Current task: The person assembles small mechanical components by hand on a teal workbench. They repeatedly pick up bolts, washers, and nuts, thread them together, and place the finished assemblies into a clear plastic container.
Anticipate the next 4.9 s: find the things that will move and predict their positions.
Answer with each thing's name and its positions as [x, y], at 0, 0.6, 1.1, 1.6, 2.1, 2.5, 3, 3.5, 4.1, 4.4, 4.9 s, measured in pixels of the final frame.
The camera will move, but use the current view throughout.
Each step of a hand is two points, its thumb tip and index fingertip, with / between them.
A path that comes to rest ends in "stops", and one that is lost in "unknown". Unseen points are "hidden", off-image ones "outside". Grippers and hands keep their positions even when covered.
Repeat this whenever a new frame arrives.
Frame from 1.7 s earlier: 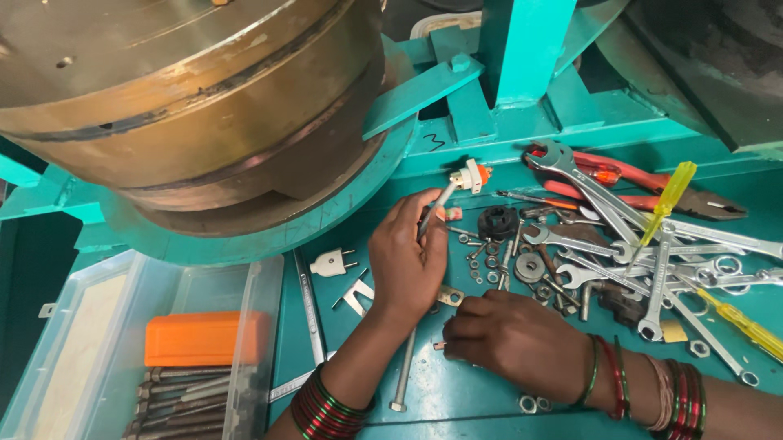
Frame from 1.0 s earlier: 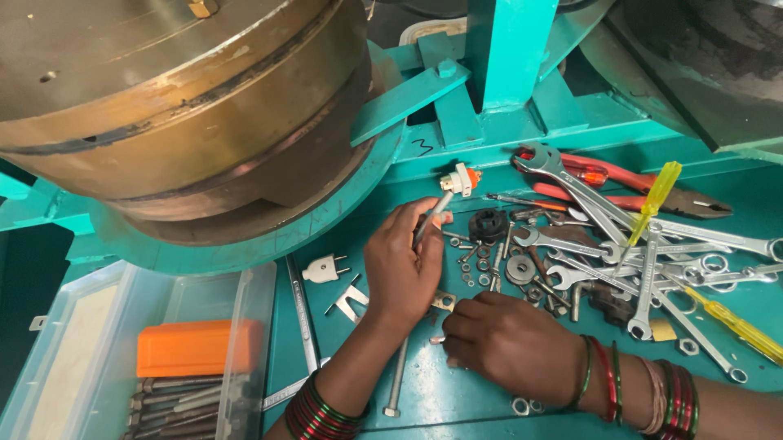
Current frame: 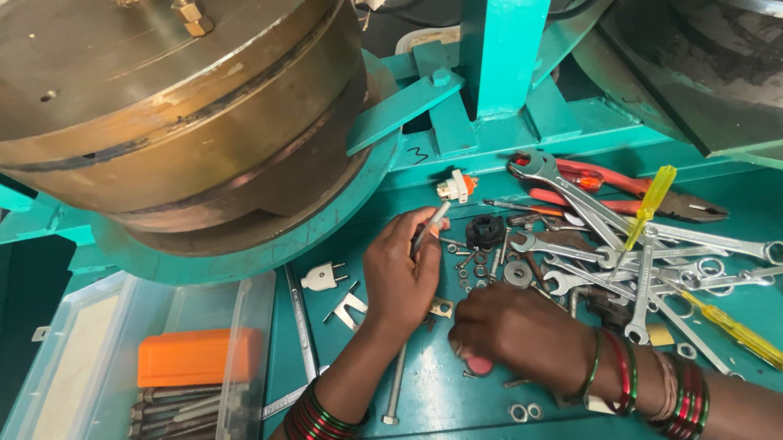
long steel bolt: [429, 225] [434, 224] [435, 225] [436, 226] [435, 226] [428, 216] [418, 210] [420, 212] [419, 210] [411, 206] [404, 208]
thin steel screw: hidden [479, 294] [479, 294] [479, 294] [479, 294] [466, 284] [466, 281] [466, 281] [466, 281] [466, 281] [439, 289]
wide worn metal washer: hidden [522, 355] [522, 355] [513, 335] [502, 311] [492, 287] [485, 284] stops
left hand: [431, 230]/[436, 211] [435, 234]/[440, 213] [436, 237]/[442, 213] [437, 237]/[441, 212] [436, 237]/[440, 213] [426, 225]/[430, 203] [413, 218]/[419, 198] [415, 220]/[420, 199] [412, 218]/[417, 199] [408, 216]/[411, 196] [405, 214]/[405, 195]
right hand: [478, 356]/[466, 343] [557, 241]/[550, 227] [528, 361]/[522, 346] [518, 359]/[510, 358] [524, 391]/[522, 382] [493, 287]/[475, 270] [539, 255]/[524, 242] [529, 298]/[524, 288] [515, 255]/[499, 238] [515, 254]/[504, 243] [507, 299]/[461, 277]

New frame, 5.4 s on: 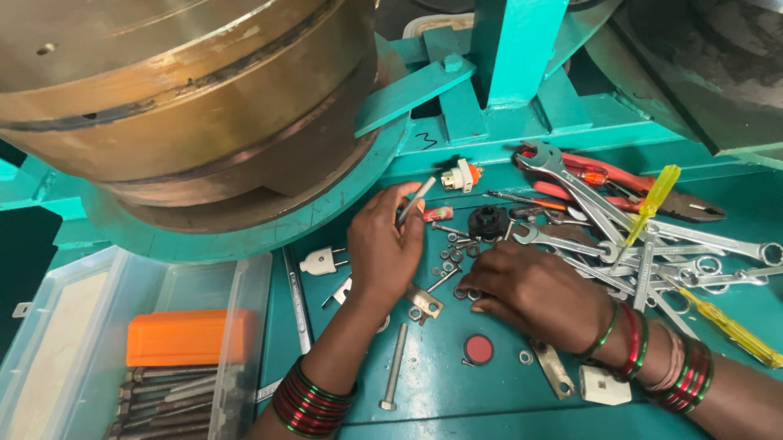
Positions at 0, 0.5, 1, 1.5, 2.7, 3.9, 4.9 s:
long steel bolt: [415, 199] [419, 205] [423, 207] [457, 226] [473, 229] [484, 241] [476, 224]
steel hex nut: [460, 292] [457, 290] [473, 279] [502, 217] [500, 223] [511, 244] [516, 213]
steel hex nut: [473, 295] [473, 296] [485, 295] [500, 295] stops
left hand: [417, 211]/[417, 187] [420, 216]/[422, 190] [425, 214]/[426, 193] [466, 235]/[471, 208] [472, 238]/[474, 220] [483, 252]/[485, 230] [476, 233]/[474, 214]
right hand: [478, 311]/[467, 287] [474, 311]/[462, 290] [480, 290]/[463, 271] [519, 228]/[500, 208] [510, 235]/[495, 213] [515, 224]/[500, 234] [522, 227]/[505, 200]

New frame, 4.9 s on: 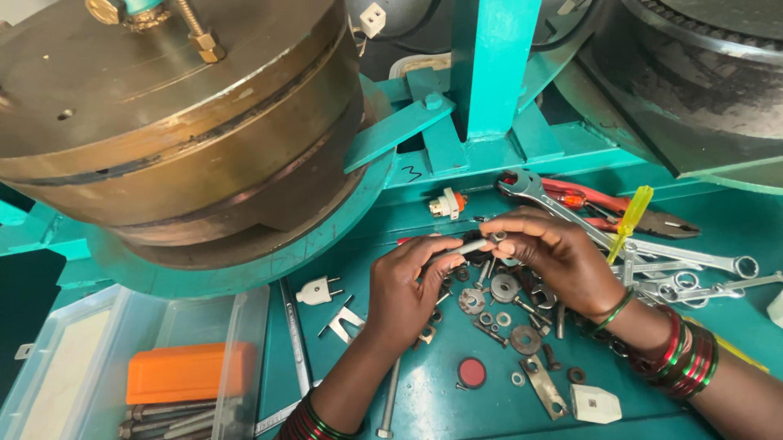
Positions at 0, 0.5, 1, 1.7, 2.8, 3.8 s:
left hand: [461, 259]/[458, 241] [466, 264]/[460, 245] [469, 267]/[461, 247] [464, 268]/[463, 247] [464, 265]/[461, 247] [456, 259]/[462, 258]

